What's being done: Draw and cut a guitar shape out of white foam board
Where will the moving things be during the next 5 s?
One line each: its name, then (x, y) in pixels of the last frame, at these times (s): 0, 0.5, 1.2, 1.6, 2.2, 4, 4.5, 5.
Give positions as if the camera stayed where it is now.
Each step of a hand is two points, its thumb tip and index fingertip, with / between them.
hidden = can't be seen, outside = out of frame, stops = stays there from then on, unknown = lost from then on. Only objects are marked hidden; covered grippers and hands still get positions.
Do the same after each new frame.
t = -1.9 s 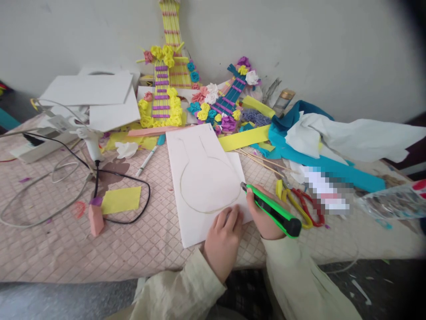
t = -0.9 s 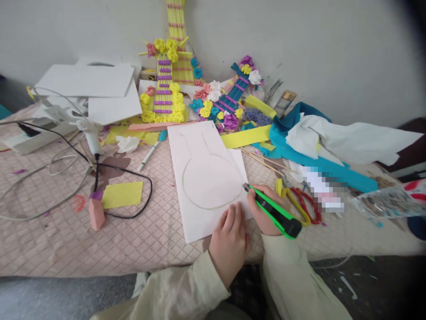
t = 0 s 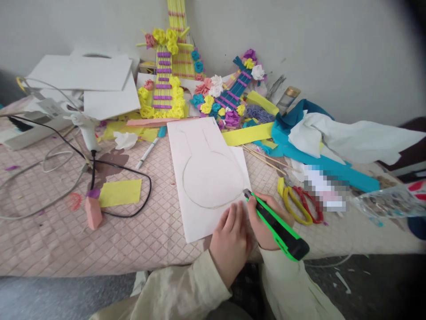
white foam board with guitar outline: (205, 171) (205, 171) (213, 184) (207, 191) (183, 195) (184, 184) stops
green and black utility knife: (276, 225) (279, 230) (315, 239) (338, 192) (261, 155) hidden hidden (258, 165)
left hand: (252, 235)/(251, 211) (251, 235)/(250, 211) (179, 190)/(172, 180) (204, 231)/(204, 227) (225, 265)/(234, 257) (250, 212)/(250, 197) stops
right hand: (255, 198)/(253, 195) (253, 199)/(254, 199) (276, 210)/(274, 205) (296, 181)/(289, 174) (240, 160)/(236, 159) unknown

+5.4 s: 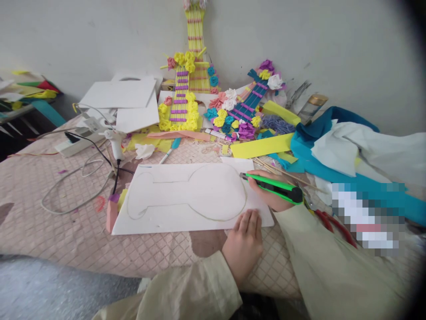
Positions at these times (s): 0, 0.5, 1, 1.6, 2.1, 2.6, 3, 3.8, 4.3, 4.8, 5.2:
white foam board with guitar outline: (192, 196) (192, 196) (192, 196) (192, 196) (193, 203) (188, 202) (193, 205) stops
green and black utility knife: (272, 187) (278, 197) (282, 207) (288, 217) (306, 202) (267, 150) (261, 154) (262, 163) (262, 168) (263, 172) (264, 175)
left hand: (259, 234)/(260, 218) (259, 234)/(260, 218) (260, 234)/(260, 217) (258, 233)/(260, 217) (218, 263)/(232, 244) (185, 231)/(198, 226) (219, 175)/(228, 173) (222, 179)/(229, 173) stops
right hand: (249, 176)/(247, 173) (257, 185)/(251, 182) (259, 192)/(254, 188) (262, 200)/(259, 194) (270, 191)/(266, 183) (246, 157)/(246, 154) (243, 160)/(240, 159) (245, 164)/(241, 164) (246, 167)/(242, 166) (247, 169)/(243, 168) (248, 171)/(245, 169)

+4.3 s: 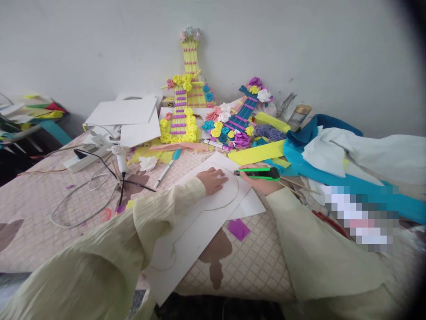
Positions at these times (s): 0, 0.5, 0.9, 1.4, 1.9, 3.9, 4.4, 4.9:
white foam board with guitar outline: (196, 212) (196, 212) (196, 212) (196, 212) (196, 212) (196, 212) (218, 219) (234, 229)
green and black utility knife: (258, 173) (259, 177) (260, 180) (262, 185) (262, 192) (260, 215) (281, 173) (254, 168)
left hand: (222, 186)/(228, 180) (222, 186)/(228, 179) (222, 186)/(228, 180) (222, 187)/(228, 180) (223, 188)/(228, 180) (224, 188)/(228, 180) (200, 161)/(206, 160) (222, 203)/(229, 192)
right hand: (243, 173)/(240, 173) (245, 175)/(241, 174) (246, 177)/(243, 175) (247, 180)/(244, 178) (246, 184)/(245, 181) (239, 202)/(241, 205) (253, 175)/(254, 178) (238, 177)/(234, 175)

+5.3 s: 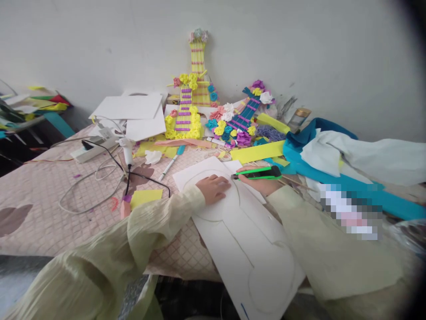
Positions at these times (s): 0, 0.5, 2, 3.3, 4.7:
white foam board with guitar outline: (235, 220) (235, 220) (235, 220) (235, 220) (230, 191)
green and black utility knife: (258, 174) (262, 180) (267, 203) (270, 223) (279, 186)
left hand: (225, 196)/(231, 186) (225, 195)/(232, 186) (225, 195)/(231, 186) (225, 195)/(231, 186) (235, 175)/(237, 172)
right hand: (241, 176)/(238, 174) (244, 180)/(241, 177) (250, 196)/(245, 192) (249, 209)/(248, 206) (251, 178)/(253, 183)

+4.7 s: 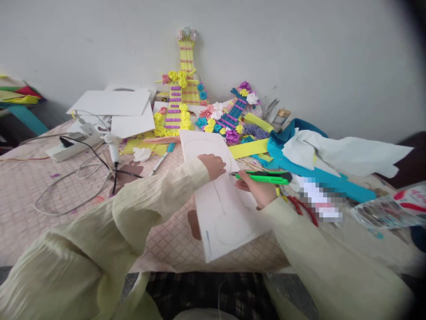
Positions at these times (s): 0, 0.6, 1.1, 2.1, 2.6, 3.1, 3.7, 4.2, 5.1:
green and black utility knife: (263, 178) (249, 183) (247, 188) (244, 196) (245, 195) (248, 199) (251, 203) (254, 208) (264, 223)
left hand: (224, 170)/(226, 167) (220, 186)/(221, 178) stops
right hand: (239, 172)/(241, 177) (230, 179)/(233, 179) unknown

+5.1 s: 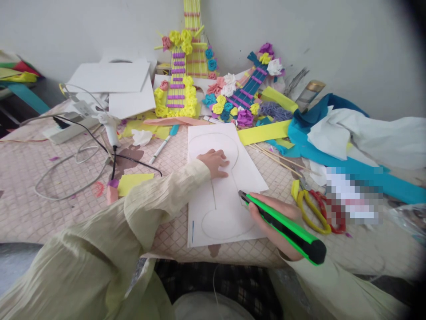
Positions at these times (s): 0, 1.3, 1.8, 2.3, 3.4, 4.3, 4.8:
white foam board with guitar outline: (222, 177) (231, 180) (258, 137) hidden (223, 154) stops
green and black utility knife: (282, 226) (333, 231) outside hidden (271, 199) (300, 180) (285, 172)
left hand: (228, 175)/(229, 166) (225, 148)/(234, 136) (176, 143)/(188, 130) (162, 146)/(173, 134) (236, 212)/(235, 187) (227, 208)/(232, 188) (227, 206)/(236, 191)
right hand: (256, 205)/(250, 196) (279, 200)/(275, 192) (334, 145)/(324, 148) unknown

